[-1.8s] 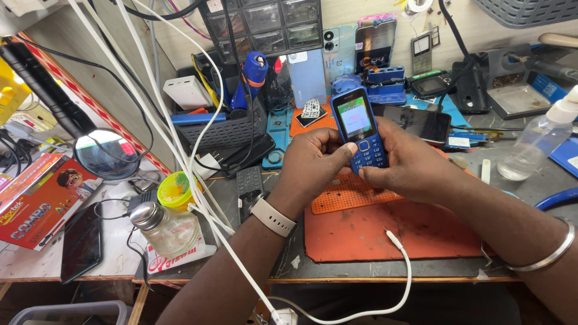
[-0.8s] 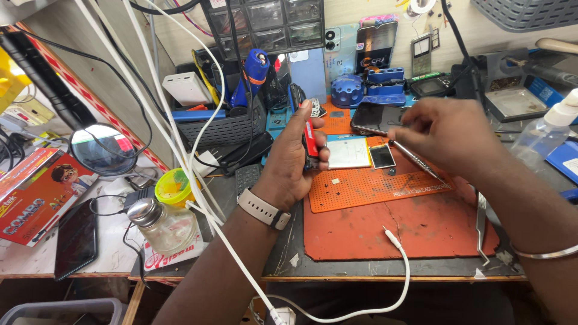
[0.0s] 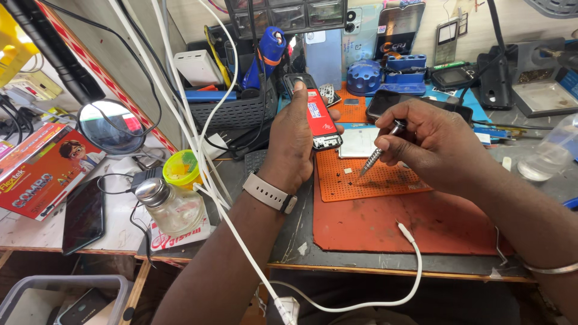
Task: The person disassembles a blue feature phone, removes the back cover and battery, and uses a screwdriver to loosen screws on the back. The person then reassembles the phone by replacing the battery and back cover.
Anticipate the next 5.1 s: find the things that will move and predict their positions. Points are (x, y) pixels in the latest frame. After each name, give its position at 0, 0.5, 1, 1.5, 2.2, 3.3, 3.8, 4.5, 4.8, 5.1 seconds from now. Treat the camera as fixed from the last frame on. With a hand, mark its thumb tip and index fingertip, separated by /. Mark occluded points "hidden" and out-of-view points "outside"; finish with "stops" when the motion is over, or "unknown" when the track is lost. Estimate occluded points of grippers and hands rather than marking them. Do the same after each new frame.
blue feature phone with red battery: (318, 114) (334, 132) (353, 143) (351, 140) (350, 138) (345, 135) (345, 134) (344, 133) (347, 135) (357, 151)
silver precision screwdriver: (380, 150) (415, 110) (422, 102) (424, 100) (416, 104) (422, 103) (421, 105) (420, 106) (436, 92) (424, 97)
left hand: (298, 84)/(325, 101) (336, 123)/(340, 99) (372, 139)/(372, 140) (371, 133)/(373, 135) (369, 130)/(374, 131) (367, 134)/(367, 134) (369, 138)/(366, 136) (369, 140)/(366, 139) (361, 137)/(350, 84) (367, 143)/(360, 107)
right hand: (381, 143)/(380, 129) (432, 94)/(429, 81) (439, 86)/(440, 73) (441, 84)/(444, 73) (430, 97)/(435, 78) (439, 90)/(442, 76) (437, 94)/(441, 80) (419, 115)/(429, 81) (435, 100)/(452, 67) (423, 103)/(439, 73)

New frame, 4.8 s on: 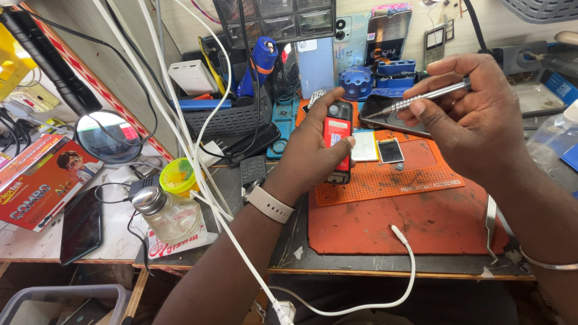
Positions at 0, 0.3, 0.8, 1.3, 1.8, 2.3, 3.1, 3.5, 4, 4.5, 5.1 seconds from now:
blue feature phone with red battery: (338, 141) (348, 156) (352, 158) (353, 160) (353, 160) (353, 159) (305, 132) (330, 150) (338, 152) stops
silver precision screwdriver: (420, 98) (409, 103) (404, 111) (399, 116) (401, 111) (400, 110) (366, 153) (407, 115) stops
left hand: (351, 142)/(339, 91) (357, 149)/(349, 114) (359, 152)/(349, 116) (360, 155)/(350, 120) (358, 156)/(350, 122) (358, 155)/(350, 122) (303, 114)/(306, 100) (352, 158)/(350, 147) (361, 153)/(354, 155) (358, 148)/(350, 151) (362, 154)/(352, 155)
right hand: (419, 105)/(433, 74) (408, 109)/(422, 81) (384, 116)/(407, 94) (380, 123)/(396, 102) (386, 117)/(405, 97) (377, 125)/(401, 84) (364, 160)/(363, 130) (405, 117)/(412, 86) (403, 119)/(413, 88) (403, 113)/(418, 74) (403, 118)/(412, 81)

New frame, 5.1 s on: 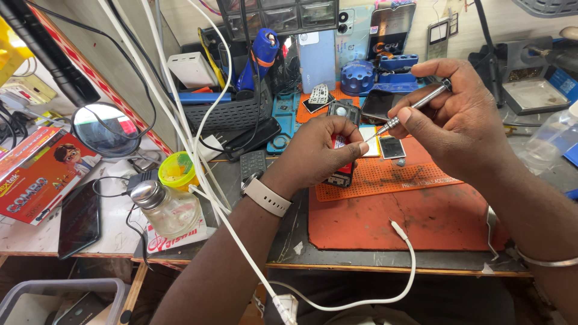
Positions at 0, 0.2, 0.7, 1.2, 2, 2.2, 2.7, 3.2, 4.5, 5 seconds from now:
blue feature phone with red battery: (341, 145) (338, 141) hidden hidden (349, 161) (349, 160) (351, 162) (351, 162) (330, 139) (319, 133)
silver precision screwdriver: (412, 109) (419, 103) (447, 102) (407, 106) (416, 102) (412, 104) (406, 110) (402, 114) (399, 119) (371, 144)
left hand: (367, 149)/(356, 150) (372, 147)/(357, 136) outside/(507, 318) outside (361, 156)/(346, 122) (362, 156)/(347, 122) (363, 157)/(348, 124) (362, 159)/(347, 125) (340, 117)/(335, 110) (325, 112)/(319, 103)
right hand: (409, 113)/(419, 75) (412, 109)/(428, 71) (446, 106)/(435, 117) (422, 97)/(418, 105) (409, 104)/(427, 72) (405, 106)/(421, 75) (392, 121)/(409, 92) (389, 117)/(408, 95) (395, 125)/(401, 89) (365, 157)/(364, 129)

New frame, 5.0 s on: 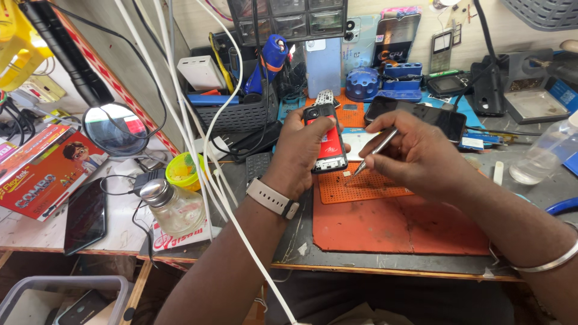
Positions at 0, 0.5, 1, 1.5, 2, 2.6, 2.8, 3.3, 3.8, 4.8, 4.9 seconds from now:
blue feature phone with red battery: (326, 138) (349, 158) (347, 156) (347, 154) (345, 152) (347, 152) (345, 152) (347, 154) (347, 148) (342, 149) (342, 150)
silver precision screwdriver: (377, 150) (416, 116) (415, 118) (418, 115) (422, 111) (419, 112) (420, 110) (417, 114) (420, 121) (403, 140) (401, 142)
left hand: (333, 118)/(327, 109) (375, 162)/(371, 153) (372, 152)/(369, 153) (372, 148)/(371, 150) (370, 148)/(372, 146) (370, 146)/(373, 145) (370, 146)/(372, 144) (373, 145)/(375, 144) (350, 154)/(347, 111) (347, 156)/(340, 117) (347, 155)/(339, 118)
right hand: (372, 162)/(370, 136) (414, 118)/(422, 91) (411, 122)/(419, 92) (416, 118)/(426, 89) (419, 116)/(430, 88) (415, 118)/(427, 89) (418, 114)/(431, 87) (413, 118)/(427, 89) (409, 132)/(421, 104) (389, 152)/(395, 123) (390, 156)/(398, 125)

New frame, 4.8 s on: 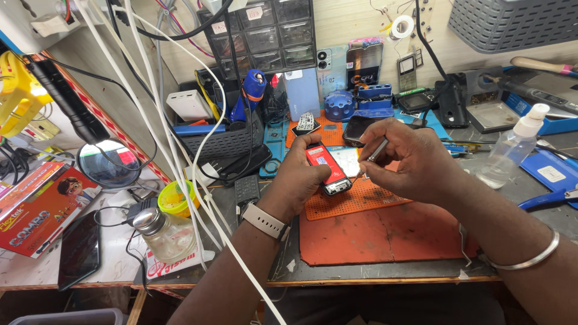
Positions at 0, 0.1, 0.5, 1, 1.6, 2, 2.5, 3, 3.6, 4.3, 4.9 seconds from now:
blue feature phone with red battery: (324, 166) (324, 166) (324, 165) (323, 167) (319, 163) (318, 168) (278, 148) (316, 165) (324, 167) (323, 165) (316, 165)
silver precision screwdriver: (375, 155) (375, 156) (370, 156) (369, 157) (365, 155) (360, 163) (342, 174) (375, 135) (378, 135) (379, 134) (382, 158)
left hand: (329, 172)/(320, 137) (329, 171)/(320, 137) (327, 170)/(317, 137) (326, 171)/(316, 138) (324, 167)/(313, 134) (323, 171)/(310, 141) (286, 142)/(259, 124) (330, 171)/(331, 159) (344, 165)/(344, 161) (341, 163)/(342, 161) (327, 161)/(330, 154)
right hand: (364, 167)/(367, 141) (366, 170)/(370, 142) (364, 170)/(356, 140) (365, 174)/(363, 146) (361, 173)/(355, 138) (363, 172)/(358, 145) (341, 181)/(341, 171) (380, 139)/(383, 120) (378, 139)/(383, 120) (380, 138)/(385, 118) (379, 163)/(376, 143)

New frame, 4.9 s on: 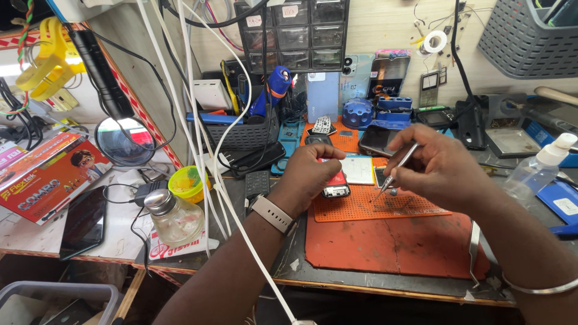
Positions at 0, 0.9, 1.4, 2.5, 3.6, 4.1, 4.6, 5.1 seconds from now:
blue feature phone with red battery: (329, 168) (346, 180) (362, 196) (343, 166) (340, 168) stops
silver precision screwdriver: (397, 169) (405, 152) (409, 160) (397, 159) (378, 176) stops
left hand: (340, 165)/(344, 158) (370, 189)/(368, 185) (381, 197)/(379, 194) (343, 175)/(348, 142) (342, 179)/(342, 142) stops
right hand: (394, 173)/(393, 153) (406, 154)/(410, 132) (405, 166)/(405, 144) (393, 169)/(395, 144) (377, 185)/(371, 161) (373, 193)/(371, 161) (371, 190)/(375, 164) (369, 192)/(376, 162)

